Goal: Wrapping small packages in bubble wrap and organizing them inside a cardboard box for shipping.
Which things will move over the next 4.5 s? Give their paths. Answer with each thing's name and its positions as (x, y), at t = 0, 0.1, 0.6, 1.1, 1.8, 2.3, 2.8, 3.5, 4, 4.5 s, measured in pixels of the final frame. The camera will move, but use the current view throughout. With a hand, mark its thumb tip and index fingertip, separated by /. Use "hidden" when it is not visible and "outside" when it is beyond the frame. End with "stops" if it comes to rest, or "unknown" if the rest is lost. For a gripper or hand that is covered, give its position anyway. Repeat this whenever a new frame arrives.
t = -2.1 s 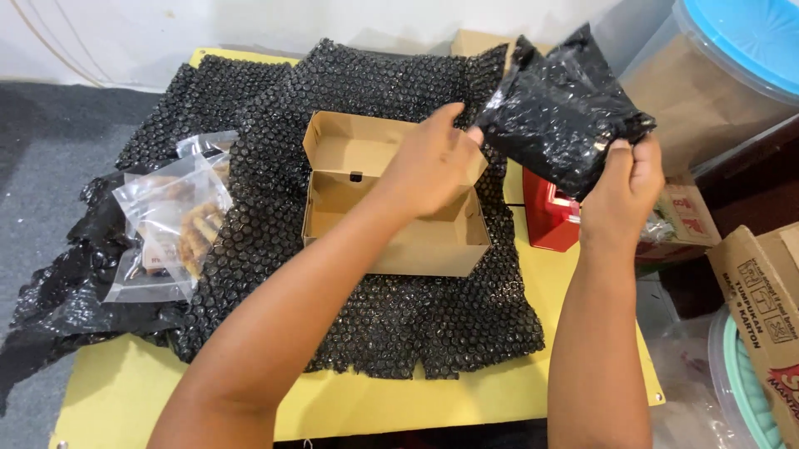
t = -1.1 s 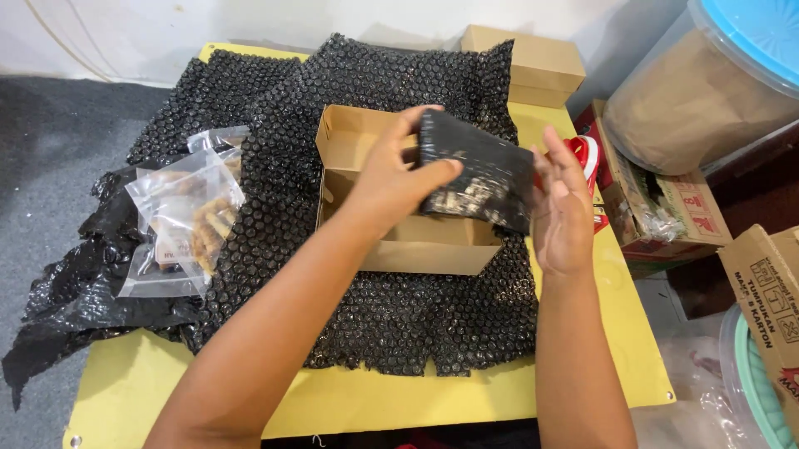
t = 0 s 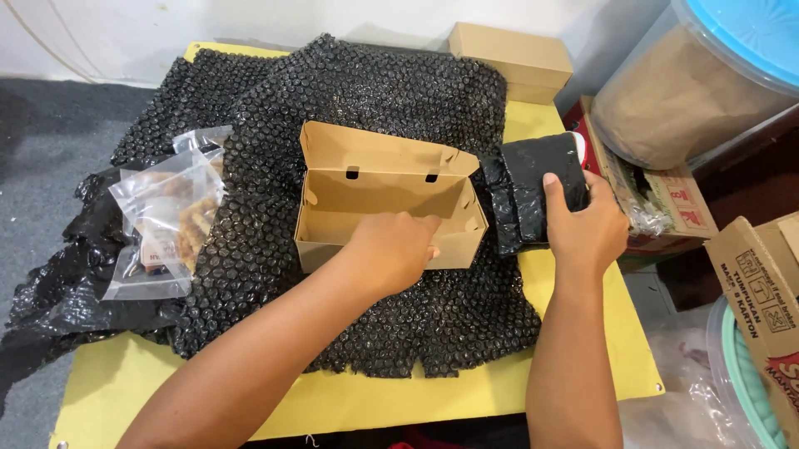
black plastic-wrapped package: (546, 185) (550, 183) (529, 180) (443, 157) (378, 233) (378, 237) (340, 239) (366, 245) stops
black plastic-wrapped package: (503, 212) (503, 211) (501, 238) (501, 238) (501, 238) (501, 238) (501, 238) (495, 214) (520, 186) (461, 150)
open cardboard box with hinged lid: (390, 203) (387, 205) (387, 199) (389, 201) (378, 197) (373, 198) (364, 201) (380, 203) stops
left hand: (430, 250)/(426, 230) (427, 254)/(424, 230) (441, 260)/(436, 212) (331, 193)/(316, 158) (323, 243)/(306, 168) (320, 243)/(304, 169) (302, 237)/(304, 168) (331, 204)/(313, 164) (422, 220)/(419, 176) (453, 215)/(455, 156)
right hand: (546, 178)/(580, 177) (554, 178)/(590, 178) (526, 187)/(562, 176) (458, 173)/(487, 121) (435, 222)/(429, 211) (421, 232)/(419, 221) (410, 218)/(408, 211) (500, 195)/(506, 177) (507, 197)/(551, 145) (480, 151)/(533, 106)

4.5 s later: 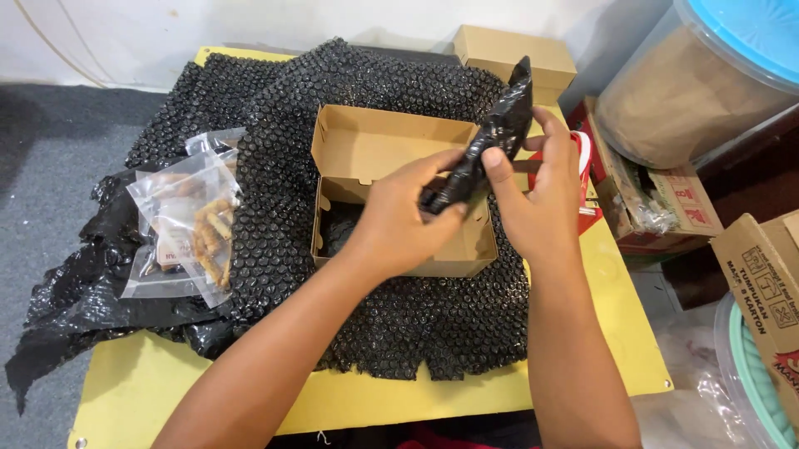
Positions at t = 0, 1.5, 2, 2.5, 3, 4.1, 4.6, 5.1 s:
black plastic-wrapped package: (487, 143) (412, 169) (436, 157) (409, 176) (417, 132) (414, 216) (416, 225) (416, 228)
left hand: (467, 211)/(468, 154) (398, 178)/(389, 153) (397, 171)/(343, 112) (379, 174)/(371, 152) (411, 202)/(398, 167) (386, 202)/(363, 171) (381, 218)/(376, 194) (393, 247)/(374, 212)
right hand: (493, 149)/(543, 106) (488, 157)/(511, 122) (479, 162)/(504, 141) (472, 176)/(474, 165) (446, 193)/(453, 178) (479, 201)/(488, 191) (476, 201)/(467, 194) (457, 216)/(451, 202)

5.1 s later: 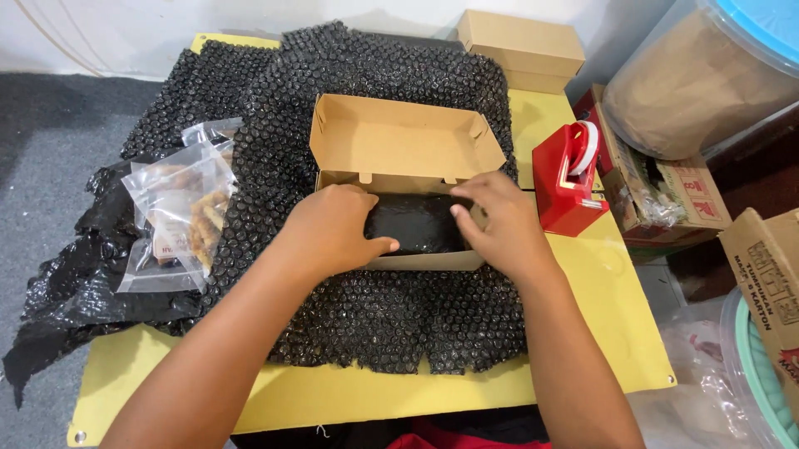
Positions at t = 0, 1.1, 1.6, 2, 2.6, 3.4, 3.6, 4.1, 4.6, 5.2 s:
black plastic-wrapped package: hidden hidden hidden (354, 226) (356, 228) (348, 210) (348, 209) (347, 207) (348, 207) hidden
left hand: (393, 242)/(374, 205) (390, 231)/(386, 200) (392, 246)/(369, 224) (385, 262)/(349, 223) (377, 266)/(353, 227) (386, 267)/(360, 235) (384, 267)/(358, 238) (384, 264)/(363, 231) (386, 265)/(360, 237) (384, 244)/(371, 225)
right hand: (458, 209)/(452, 195) (484, 202)/(494, 189) (417, 258)/(396, 218) (417, 257)/(399, 224) (416, 255)/(396, 218) (397, 252)/(380, 230) (397, 259)/(380, 240) (403, 248)/(392, 223) (396, 254)/(383, 228) (453, 185)/(449, 171)

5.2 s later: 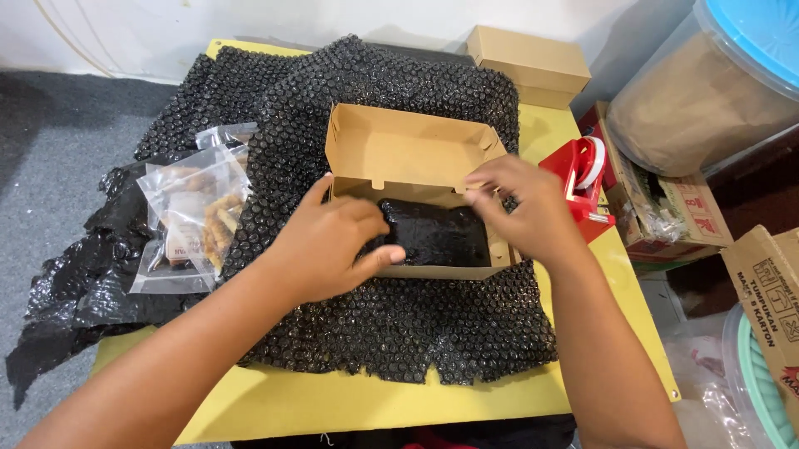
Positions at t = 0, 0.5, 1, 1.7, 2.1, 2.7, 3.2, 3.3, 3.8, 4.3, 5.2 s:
black plastic-wrapped package: hidden hidden (362, 232) (362, 232) (362, 232) (362, 232) (362, 232) (362, 232) (387, 233) (362, 210) (360, 214)
left hand: (401, 251)/(386, 232) (393, 224)/(377, 201) (337, 182)/(312, 152) (326, 163)/(325, 145) (318, 177)/(324, 151) (312, 198)/(320, 180) (330, 191)/(325, 164) (324, 168)/(309, 138) (396, 225)/(390, 210) (406, 247)/(382, 236) (405, 256)/(400, 224)
right hand: (470, 195)/(466, 182) (512, 182)/(518, 179) (506, 206)/(500, 207) (519, 174)/(516, 167) (518, 193)/(517, 179) (513, 210)/(511, 195) (514, 201)/(517, 189) (517, 196)/(523, 177) (493, 212)/(483, 200) (444, 266)/(410, 214) (447, 261)/(421, 229)

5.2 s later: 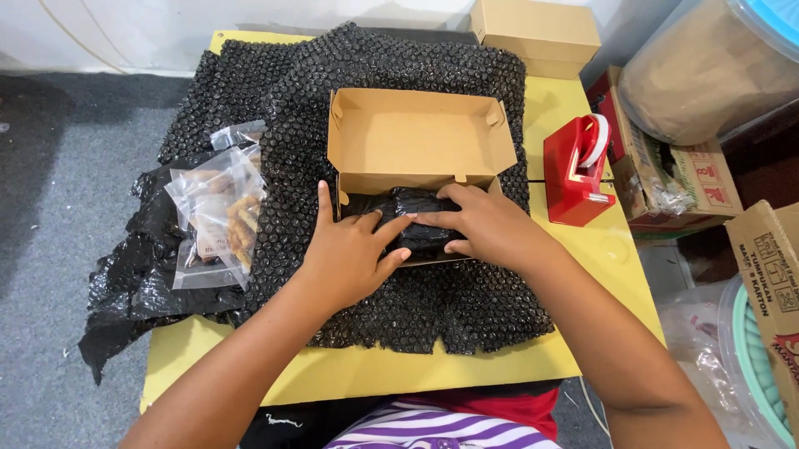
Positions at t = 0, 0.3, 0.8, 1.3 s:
black plastic-wrapped package: (367, 207) (366, 205) (367, 203) (366, 225)
left hand: (409, 248)/(405, 217) (408, 249)/(405, 225) (408, 246)/(411, 216) (326, 146)/(316, 132)
right hand: (449, 249)/(424, 220) (470, 238)/(466, 223) (480, 212)/(480, 203) (505, 158)/(506, 150)

